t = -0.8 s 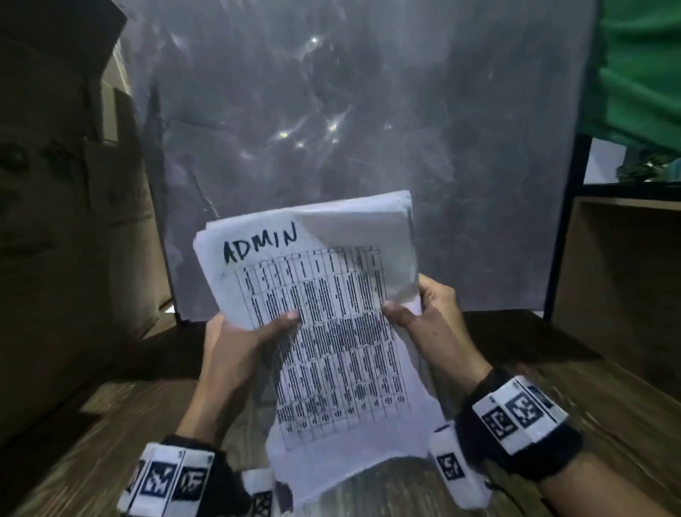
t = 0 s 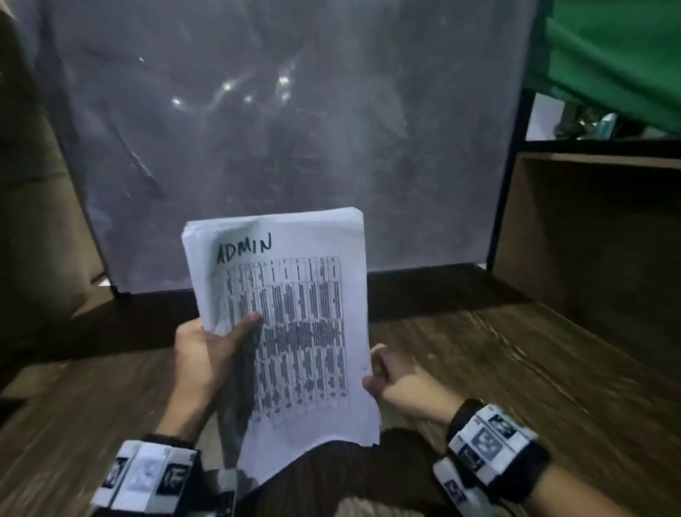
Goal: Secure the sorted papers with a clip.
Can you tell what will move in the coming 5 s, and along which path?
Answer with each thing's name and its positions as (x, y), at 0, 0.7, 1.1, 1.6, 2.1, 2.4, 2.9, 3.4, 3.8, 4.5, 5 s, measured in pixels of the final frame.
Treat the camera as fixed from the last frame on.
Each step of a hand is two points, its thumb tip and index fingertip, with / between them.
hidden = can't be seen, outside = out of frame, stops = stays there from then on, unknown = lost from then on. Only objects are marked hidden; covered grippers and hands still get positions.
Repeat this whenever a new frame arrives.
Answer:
stack of papers labeled ADMIN: (289, 336) (300, 337) (301, 340) (308, 336) (306, 341) (306, 339) (309, 338) (300, 341) (315, 341) (313, 347) (302, 301)
black binder clip: hidden (478, 412) (374, 305) (338, 297) (345, 313) (375, 276) (304, 218) (288, 230) (297, 239) (318, 249) (244, 181)
left hand: (257, 315)/(251, 316) (271, 317)/(262, 325) (273, 321)/(264, 319) (276, 322)/(267, 328) (245, 258)/(248, 258) (248, 254)/(249, 251) (267, 254)/(270, 245) (277, 264)/(276, 257) (280, 265)/(277, 259) (291, 272)/(293, 256) (224, 202)/(219, 199)
right hand: (368, 372)/(360, 359) (474, 400)/(480, 401) (393, 309)/(395, 309) (351, 305)/(354, 307) (355, 322)/(357, 312) (386, 306)/(384, 257) (311, 229)/(318, 205) (294, 237)/(297, 214) (307, 245)/(294, 206) (296, 300)/(315, 269) (362, 213)/(354, 203)

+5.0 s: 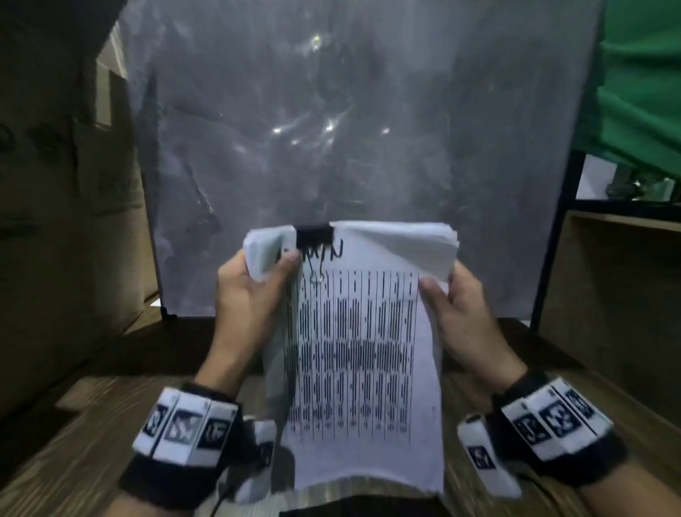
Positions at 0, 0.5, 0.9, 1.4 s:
stack of papers labeled ADMIN: (356, 354) (336, 374) (335, 448) (329, 446)
black binder clip: (314, 236) (308, 269) (315, 371) (308, 376)
left hand: (295, 254)/(292, 252) (303, 396)/(289, 411) (301, 452)/(284, 447) (265, 484)/(270, 475)
right hand: (420, 273)/(411, 261) (387, 397)/(397, 371) (384, 460)/(385, 454) (398, 483)/(401, 461)

